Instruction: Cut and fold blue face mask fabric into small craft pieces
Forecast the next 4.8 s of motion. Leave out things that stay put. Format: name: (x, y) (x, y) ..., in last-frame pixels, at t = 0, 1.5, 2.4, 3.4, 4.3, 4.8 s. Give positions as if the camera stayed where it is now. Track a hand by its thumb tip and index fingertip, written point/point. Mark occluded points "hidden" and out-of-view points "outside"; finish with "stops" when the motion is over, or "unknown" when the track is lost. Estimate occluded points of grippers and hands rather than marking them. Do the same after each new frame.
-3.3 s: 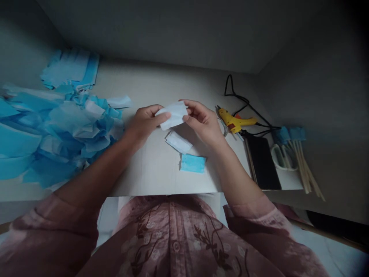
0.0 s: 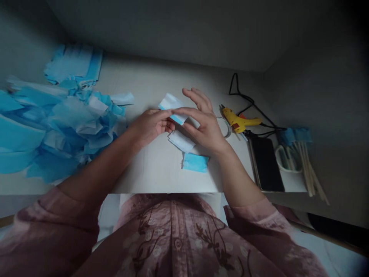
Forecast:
small blue and white mask fabric piece: (172, 109) (183, 110) (181, 124) (183, 116) (182, 114) (186, 111)
left hand: (176, 110)/(175, 116) (176, 114)/(176, 120) (178, 116)/(176, 126) (175, 113)/(176, 118) (174, 112)/(172, 119) (180, 118)/(178, 126)
right hand: (181, 122)/(173, 114) (178, 119)/(177, 109) (183, 117)/(181, 116) (179, 113)/(185, 122) (181, 112)/(185, 123) (187, 108)/(188, 117)

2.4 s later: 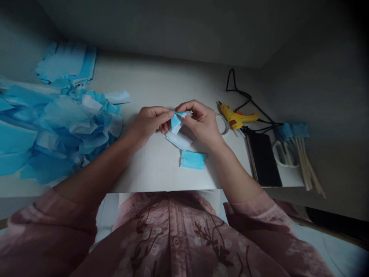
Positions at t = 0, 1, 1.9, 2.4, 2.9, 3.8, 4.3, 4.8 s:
small blue and white mask fabric piece: (178, 122) (179, 113) (178, 111) (183, 108) (181, 110) (180, 114) (174, 108) (175, 107)
left hand: (174, 113)/(172, 124) (172, 111)/(173, 115) (170, 110)/(169, 117) (177, 115)/(175, 123) (177, 114)/(175, 121) (175, 117)/(171, 126) (171, 109)/(168, 118) (173, 113)/(169, 121)
right hand: (179, 114)/(178, 114) (175, 111)/(181, 119) (176, 109)/(182, 120) (183, 105)/(185, 114) (182, 105)/(184, 116) (191, 97)/(180, 108) (180, 114)/(177, 106) (178, 111)/(179, 112)

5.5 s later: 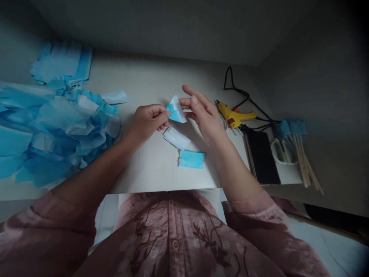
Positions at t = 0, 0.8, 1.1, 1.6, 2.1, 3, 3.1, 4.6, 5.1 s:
small blue and white mask fabric piece: (176, 111) (177, 119) (177, 119) (177, 120) (176, 121) (174, 123) stops
left hand: (170, 114)/(168, 123) (175, 118)/(170, 124) (176, 115)/(170, 123) (177, 114)/(169, 122) (175, 116)/(169, 124) (175, 117)/(174, 119) (173, 116)/(172, 119) (177, 112)/(171, 120) (174, 109)/(171, 118)
right hand: (188, 99)/(179, 91) (177, 112)/(176, 113) (180, 112)/(174, 112) (182, 112)/(173, 112) (176, 111)/(176, 114) (173, 115)/(175, 94) (173, 115)/(173, 95) (180, 113)/(176, 114) (181, 113)/(175, 116)

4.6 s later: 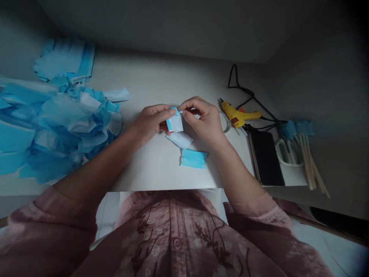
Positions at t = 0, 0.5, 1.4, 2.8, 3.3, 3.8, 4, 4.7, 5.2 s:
small blue and white mask fabric piece: (175, 121) (175, 122) (175, 121) (170, 109) (172, 111) (172, 110) (172, 111) (174, 112) (177, 110)
left hand: (180, 110)/(173, 118) (176, 107)/(173, 116) (176, 113)/(174, 116) (170, 105)/(169, 108) (170, 105)/(168, 109) (171, 103)/(169, 109) (172, 106)/(170, 112) (175, 110)/(171, 112) (176, 106)/(175, 112)
right hand: (183, 111)/(178, 113) (184, 112)/(177, 114) (177, 111)/(176, 107) (171, 114)/(174, 116) (171, 114)/(176, 108) (179, 116)/(173, 101) (175, 117)/(172, 116) (174, 111)/(180, 111) (177, 110)/(176, 106)

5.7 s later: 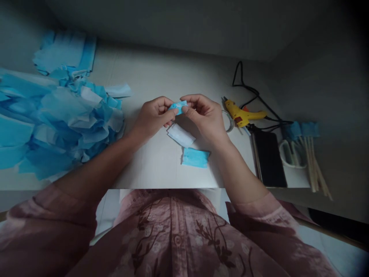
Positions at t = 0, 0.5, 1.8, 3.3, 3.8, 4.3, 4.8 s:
small blue and white mask fabric piece: (178, 108) (176, 107) (178, 105) (172, 105) (177, 113) (165, 113) (168, 116)
thin white tape roll: (226, 121) (226, 121) (226, 121) (226, 121) (210, 120) (190, 117) (187, 110)
left hand: (178, 111)/(175, 111) (175, 107)/(174, 104) (176, 105)/(171, 110) (175, 103)/(170, 107) (180, 112)/(179, 111) (174, 111)/(161, 115) (175, 119)/(166, 118)
right hand: (181, 107)/(179, 101) (177, 111)/(175, 109) (176, 109)/(181, 117) (238, 78)/(223, 87) (212, 130)/(212, 132) (206, 117)/(198, 114) (202, 117)/(198, 110)

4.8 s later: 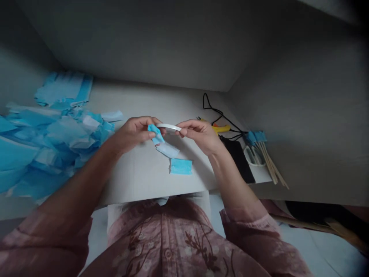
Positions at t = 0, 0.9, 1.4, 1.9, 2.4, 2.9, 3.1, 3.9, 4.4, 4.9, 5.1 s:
small blue and white mask fabric piece: (156, 133) (159, 136) (142, 120) (162, 134) (142, 121) (159, 134) (161, 133) stops
thin white tape roll: (168, 129) (170, 129) (163, 121) (165, 130) (163, 123) (166, 128) (165, 124) (165, 121) (163, 122) (164, 119) (165, 119)
left hand: (161, 135)/(154, 135) (163, 138)/(159, 138) (144, 117)/(140, 123) (164, 137)/(158, 135) (146, 116)/(138, 121) (163, 136)/(157, 136) (162, 136)/(157, 136) (161, 135)/(156, 137) (163, 136)/(159, 138) (161, 134)/(156, 137) (160, 133)/(156, 137)
right hand: (179, 132)/(177, 128) (178, 128)/(174, 123) (181, 122)/(175, 118) (170, 129)/(169, 127) (179, 126)/(173, 120) (172, 127)/(172, 128) (173, 127)/(171, 127) (172, 127)/(166, 118) (173, 127)/(162, 117) (188, 119)/(178, 107) (186, 123)/(177, 118)

